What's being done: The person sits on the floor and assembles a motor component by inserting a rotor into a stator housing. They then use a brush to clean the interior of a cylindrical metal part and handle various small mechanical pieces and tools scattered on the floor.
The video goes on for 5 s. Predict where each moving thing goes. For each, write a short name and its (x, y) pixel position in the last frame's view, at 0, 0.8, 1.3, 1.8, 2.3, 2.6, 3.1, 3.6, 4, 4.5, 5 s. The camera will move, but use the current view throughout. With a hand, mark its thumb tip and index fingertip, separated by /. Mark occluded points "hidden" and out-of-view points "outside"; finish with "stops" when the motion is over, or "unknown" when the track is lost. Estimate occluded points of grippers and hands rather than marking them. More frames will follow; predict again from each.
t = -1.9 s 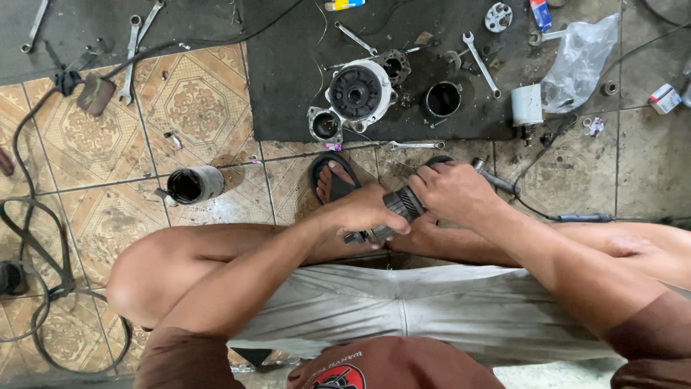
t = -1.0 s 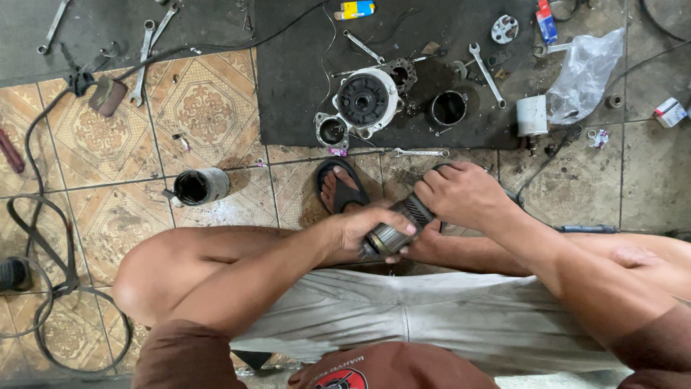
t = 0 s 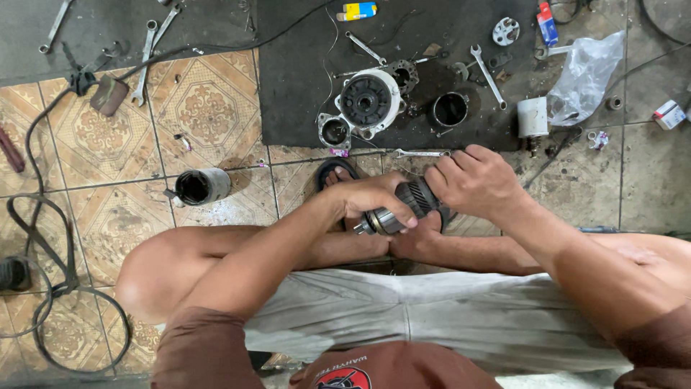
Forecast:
motor rotor with copper commutator: (408, 202) (399, 191) (403, 180) (396, 193) (397, 198) (394, 197) (394, 199) stops
strip of sandpaper: hidden hidden hidden hidden hidden (427, 156) (456, 152) (445, 133) (426, 200) (411, 172) (419, 186)
left hand: (412, 223)/(404, 210) (397, 216)/(391, 202) (381, 182)/(387, 163) (393, 228)/(386, 195) (398, 228)/(397, 218) (394, 224)/(401, 215) (395, 228)/(396, 218) (399, 235)/(394, 225) (398, 235)/(390, 222) (395, 231)/(386, 214) (392, 234)/(381, 221)
right hand: (443, 177)/(449, 182) (429, 161)/(434, 164) (428, 189)/(430, 180) (423, 173)/(428, 172) (425, 169)/(432, 172) (434, 145)/(435, 137) (444, 199)/(465, 120) (431, 162)/(443, 140) (440, 215)/(421, 185) (429, 196)/(415, 149) (429, 216)/(409, 177)

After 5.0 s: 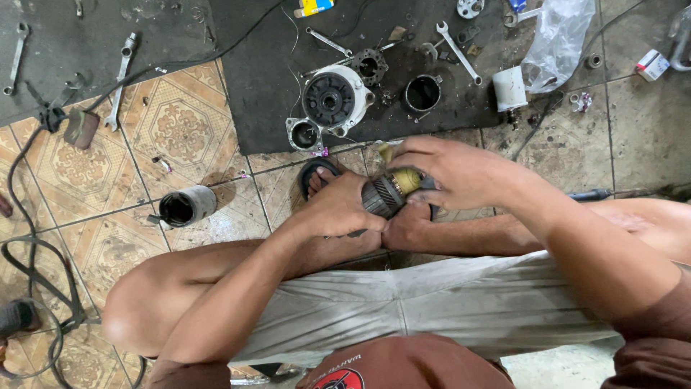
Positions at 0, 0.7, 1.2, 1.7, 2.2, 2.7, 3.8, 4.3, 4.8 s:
motor rotor with copper commutator: (381, 197) (384, 200) (387, 199) (386, 197) (386, 198) (397, 200) (393, 173) (392, 164) (370, 165)
strip of sandpaper: (402, 176) (399, 182) hidden hidden hidden hidden hidden hidden (444, 115)
left hand: (381, 228)/(370, 216) (381, 227)/(373, 211) (381, 229)/(368, 211) (391, 225)/(384, 217) (389, 226)/(377, 218) (376, 221)/(376, 201) (375, 193)/(368, 177) (391, 187)/(371, 154) (367, 193)/(352, 162)
right hand: (415, 205)/(391, 168) (416, 195)/(411, 173) (404, 197)/(405, 181) (408, 176)/(410, 173) (406, 181)/(408, 176) (419, 205)/(425, 198) (413, 167)/(417, 157) (427, 164)/(428, 155) (437, 146)/(443, 95)

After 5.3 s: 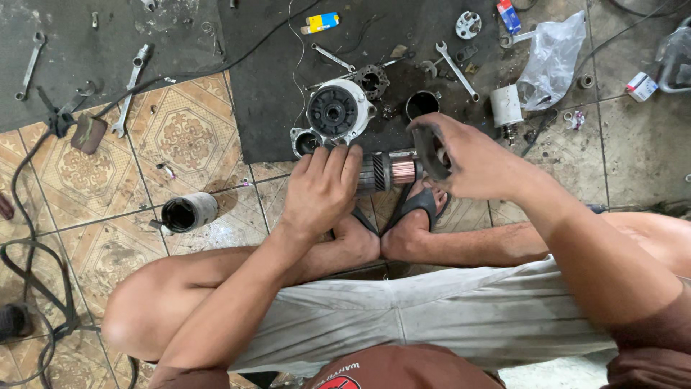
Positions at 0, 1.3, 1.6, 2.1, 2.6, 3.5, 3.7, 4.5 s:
motor rotor with copper commutator: (374, 172) (385, 188) (385, 184) (381, 180) (387, 189) (406, 180) (397, 178) (396, 200)
left hand: (347, 176)/(354, 147) (357, 198)/(361, 179) (358, 197)/(363, 176) (369, 197)/(360, 172) (389, 219)/(372, 209) (382, 196)/(382, 176) (396, 207)/(377, 186) (383, 226)/(362, 191)
right hand: (429, 183)/(417, 127) (418, 194)/(409, 161) (414, 187)/(407, 169) (412, 179)/(408, 163) (409, 169)/(410, 165) (430, 186)/(431, 176) (418, 183)/(421, 160) (426, 196)/(425, 181)

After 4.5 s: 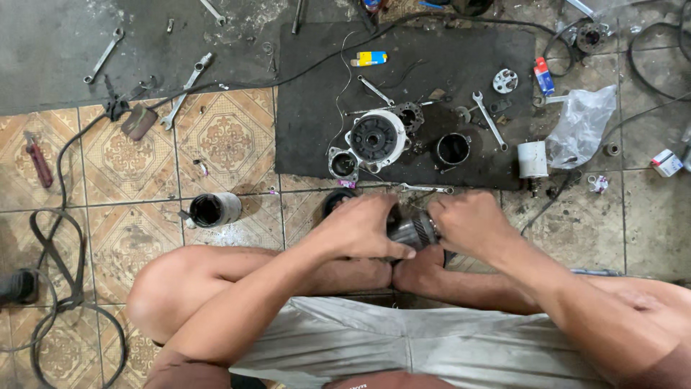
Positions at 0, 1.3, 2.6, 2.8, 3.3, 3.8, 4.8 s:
motor rotor with copper commutator: (413, 231) (403, 246) (414, 213) (403, 222) (409, 212) (391, 219) (409, 214)
left hand: (397, 254)/(382, 217) (410, 266)/(406, 265) (387, 221)/(397, 196) (391, 248)/(380, 227) (385, 225)/(389, 201) (397, 232)/(407, 230) (414, 238)/(417, 228)
right hand: (443, 233)/(444, 218) (434, 223)/(436, 219) (431, 228)/(437, 217) (435, 221)/(431, 201) (430, 221)/(435, 214) (433, 204)/(436, 201) (444, 196)/(449, 195)

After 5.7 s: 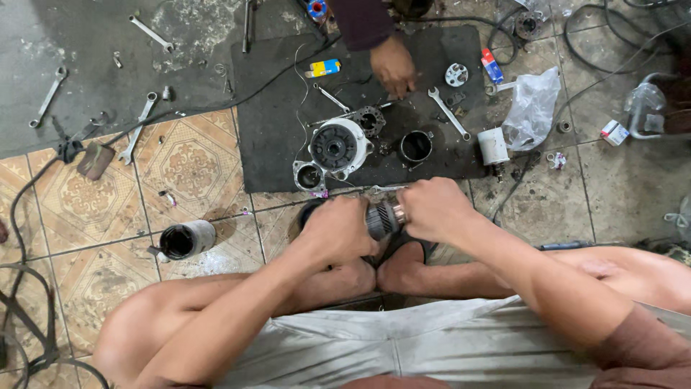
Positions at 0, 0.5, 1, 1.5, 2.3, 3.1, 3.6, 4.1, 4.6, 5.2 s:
motor rotor with copper commutator: (379, 220) (352, 200) (368, 202) (364, 194) (355, 137) (353, 135) (348, 147) stops
strip of sandpaper: hidden hidden (428, 190) (434, 167) hidden hidden hidden hidden hidden hidden
silver motor housing: (336, 148) (336, 148) (336, 148) (336, 148) hidden (350, 149) stops
left hand: (365, 246)/(356, 220) (346, 218)/(335, 190) (368, 226)/(350, 194) (366, 221)/(354, 186) (381, 168)/(365, 116) (336, 190)/(318, 150) (346, 198)/(323, 148) stops
right hand: (414, 217)/(414, 209) (439, 202)/(430, 135) (407, 204)/(394, 178) (417, 172)/(408, 157) (353, 167)/(341, 110) (365, 156)/(350, 110) (380, 148)/(338, 132) (379, 159)/(358, 129) (377, 153)/(354, 129) (369, 147)/(350, 133)

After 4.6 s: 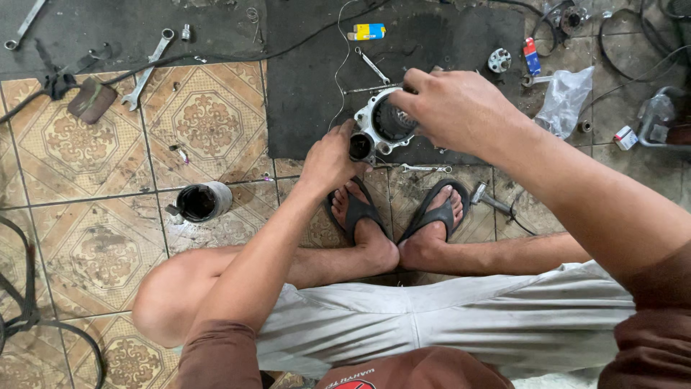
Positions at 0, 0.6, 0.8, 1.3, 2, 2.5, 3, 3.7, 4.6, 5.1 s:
motor rotor with copper commutator: (395, 117) (390, 116) (389, 114) (403, 112) (392, 116) (394, 114) (390, 120) (384, 124) (384, 113) (381, 111)
silver motor housing: (380, 124) (378, 122) (379, 121) (382, 120) (375, 126) (379, 119) (361, 139) (356, 141) stops
left hand: (367, 172)/(348, 119) (364, 170)/(346, 120) (365, 168)/(346, 119) (370, 167)/(352, 114) (366, 166)/(351, 125) (387, 154)/(360, 94) (387, 153)/(366, 103) (383, 145)/(367, 98) (377, 147)/(364, 116) (379, 148)/(363, 114)
right hand: (425, 131)/(404, 103) (414, 124)/(398, 107) (417, 131)/(402, 99) (403, 145)/(422, 80) (384, 140)/(403, 92) (375, 132)/(391, 78) (368, 105)/(377, 104) (365, 110)/(374, 107) (365, 96)/(371, 102) (364, 95)/(367, 100)

